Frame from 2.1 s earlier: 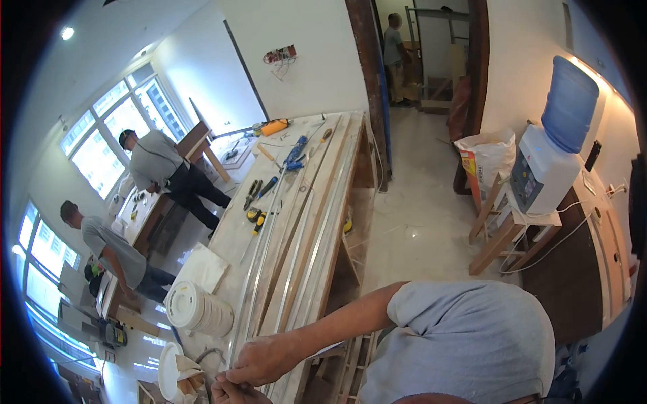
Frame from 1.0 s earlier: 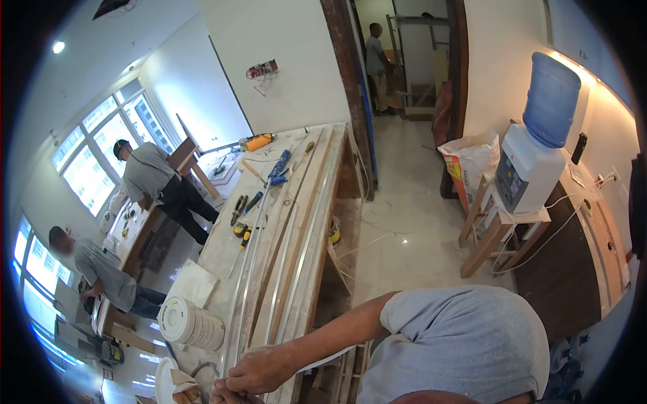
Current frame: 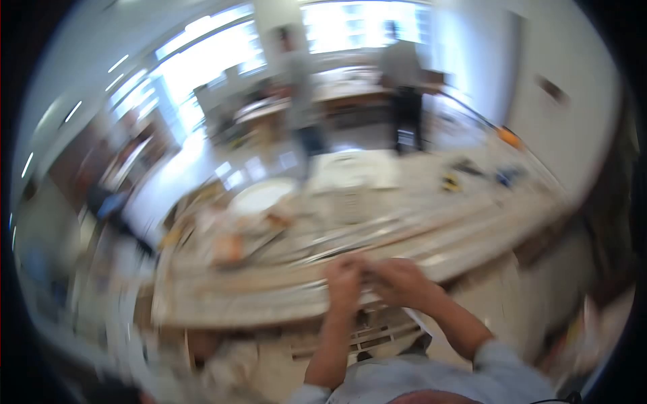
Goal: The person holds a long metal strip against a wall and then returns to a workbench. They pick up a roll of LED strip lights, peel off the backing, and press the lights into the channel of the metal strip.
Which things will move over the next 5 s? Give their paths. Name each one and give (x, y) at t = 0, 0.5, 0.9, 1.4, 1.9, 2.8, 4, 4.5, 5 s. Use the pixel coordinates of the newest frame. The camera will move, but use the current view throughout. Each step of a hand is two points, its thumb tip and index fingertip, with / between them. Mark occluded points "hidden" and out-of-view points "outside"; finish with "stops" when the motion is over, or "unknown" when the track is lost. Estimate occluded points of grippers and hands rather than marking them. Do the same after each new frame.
white plastic diffuser strip: (414, 318) (380, 335) (343, 316) (352, 314) (358, 310) (365, 308) (366, 314) (377, 314) (358, 300)
left hand: (361, 255)/(364, 256) (313, 264)/(318, 270) (291, 269)/(296, 276) (296, 260)/(301, 271) (302, 258)/(307, 269) (307, 257)/(309, 271) (313, 257)/(314, 275) (320, 256)/(320, 272) (326, 253)/(328, 266)
right hand: (374, 281)/(364, 268) (320, 290)/(321, 287) (315, 299)/(304, 280) (320, 296)/(307, 280) (324, 285)/(320, 279) (325, 283)/(320, 278) (340, 288)/(343, 275) (343, 286)/(343, 272) (358, 275)/(348, 265)

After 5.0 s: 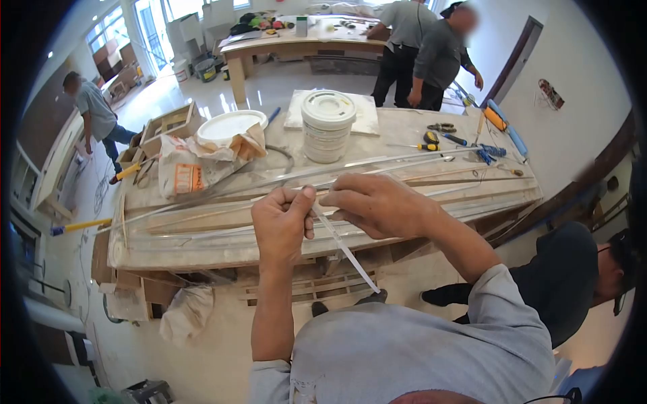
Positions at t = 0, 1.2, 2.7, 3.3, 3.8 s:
white plastic diffuser strip: (342, 244) (352, 245) (345, 233) (311, 267) (285, 279)
left hand: (309, 184)/(308, 199) (315, 180)/(313, 195) (297, 179)/(299, 190) (259, 218)/(261, 223) (214, 275)/(221, 265)
right hand: (344, 214)/(334, 201) (341, 217)/(344, 208) (363, 243)/(365, 231) (373, 250)/(377, 244) (361, 278)/(367, 289)

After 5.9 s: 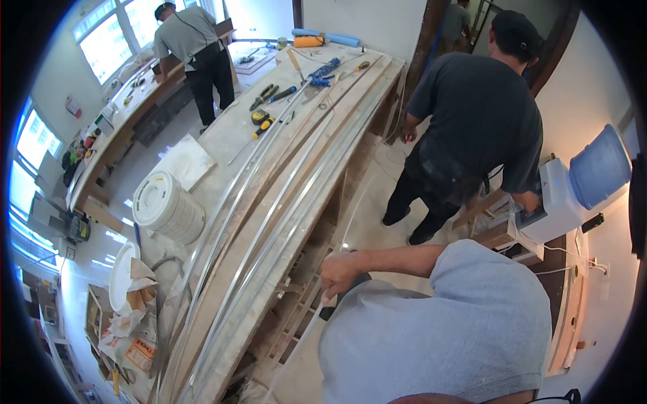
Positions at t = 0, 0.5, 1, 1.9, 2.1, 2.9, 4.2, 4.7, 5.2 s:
white plastic diffuser strip: hidden hidden (267, 352) (238, 310) (254, 268) (292, 284) (352, 216) (352, 213) (344, 221)
long orange LED strip channel: (231, 237) (231, 237) (231, 237) (231, 237) (231, 237) (240, 221) (249, 200) (251, 203) (247, 212)

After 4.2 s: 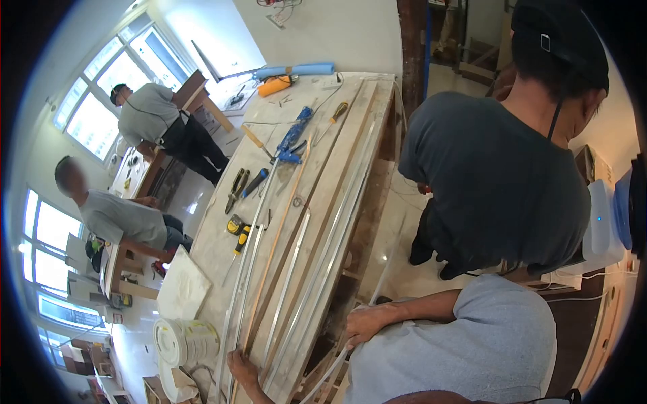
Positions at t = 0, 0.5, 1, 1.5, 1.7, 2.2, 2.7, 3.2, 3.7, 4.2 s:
white plastic diffuser strip: (339, 359) (339, 353) (332, 361) (332, 358) (324, 366) outside outside (260, 365) (267, 350) (272, 337)
long orange LED strip channel: (261, 288) (264, 290) (260, 302) (264, 308) (258, 317) stops
left hand: (243, 354)/(241, 350) (245, 355)/(243, 351) (240, 354)/(238, 350) (243, 361)/(238, 354) (296, 360)/(289, 351) (370, 371)/(374, 366) outside outside unknown
right hand: (351, 345)/(356, 335) (352, 338)/(358, 329) (349, 340)/(354, 332) (345, 341)/(353, 333) (340, 343)/(346, 334) (316, 370)/(322, 359) (305, 364)/(312, 354) (276, 334)/(279, 317) unknown

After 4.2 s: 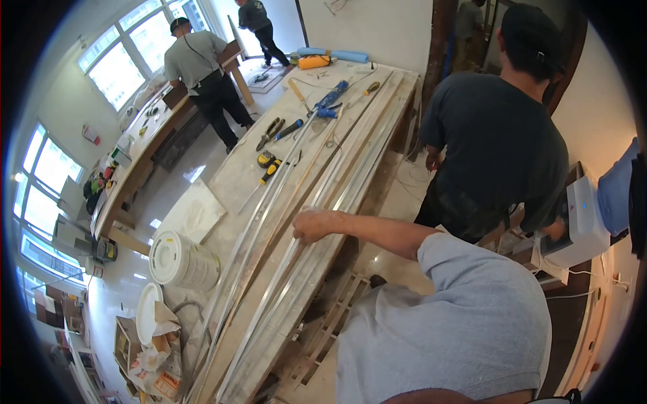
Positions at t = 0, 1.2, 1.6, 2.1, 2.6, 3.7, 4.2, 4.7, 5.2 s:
white plastic diffuser strip: (283, 265) (275, 337) (275, 337) (275, 338) (278, 340) (209, 302) (221, 299) (228, 321) (228, 321)
shorter aluminium channel with LEDs: (299, 237) (285, 275) (285, 280) (278, 293) (275, 302) (245, 354) stops
left hand: outside/(212, 402) (242, 383)/(244, 384) (243, 379)/(244, 380) (245, 379)/(246, 379) (247, 379)/(249, 379) (191, 376)/(194, 375) (196, 339)/(201, 338) (230, 368)/(239, 365) outside
right hand: (303, 242)/(304, 234) (292, 251)/(285, 254) (309, 248)/(301, 250) (303, 263)/(295, 264) (295, 276)/(288, 277) (276, 136)/(262, 136) (301, 257)/(291, 243) (359, 327)/(355, 322) (400, 297)/(400, 295)

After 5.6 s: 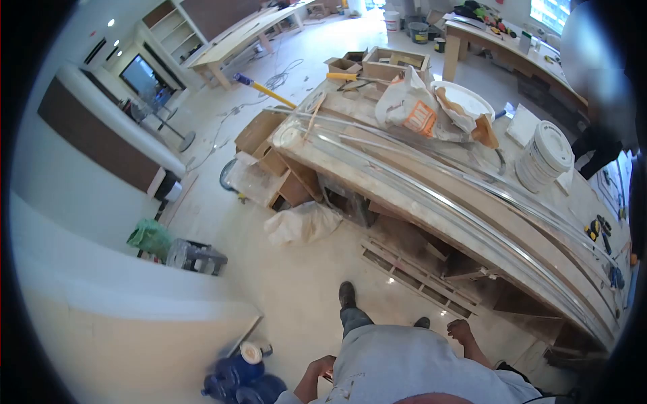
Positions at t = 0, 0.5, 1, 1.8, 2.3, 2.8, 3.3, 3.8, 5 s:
white reel of LED strip lights: (311, 102) (311, 102) (311, 102) (318, 101) (314, 74) (262, 124) (244, 139) (259, 126) (257, 134)
left hand: (339, 372)/(343, 364) (296, 249)/(296, 250) (300, 194)/(301, 193) (330, 99)/(323, 88) (322, 87)/(320, 58) (276, 137)/(265, 106) (217, 116)/(223, 120) (240, 107)/(253, 109) (239, 120)/(263, 120)
right hand: (446, 330)/(446, 329) (399, 325)/(400, 326) (411, 310)/(411, 309) (345, 292)/(347, 290) (357, 286)/(358, 283) (345, 201)/(347, 202) (233, 100)/(229, 85) (263, 130)/(272, 124) (267, 137)/(269, 129)

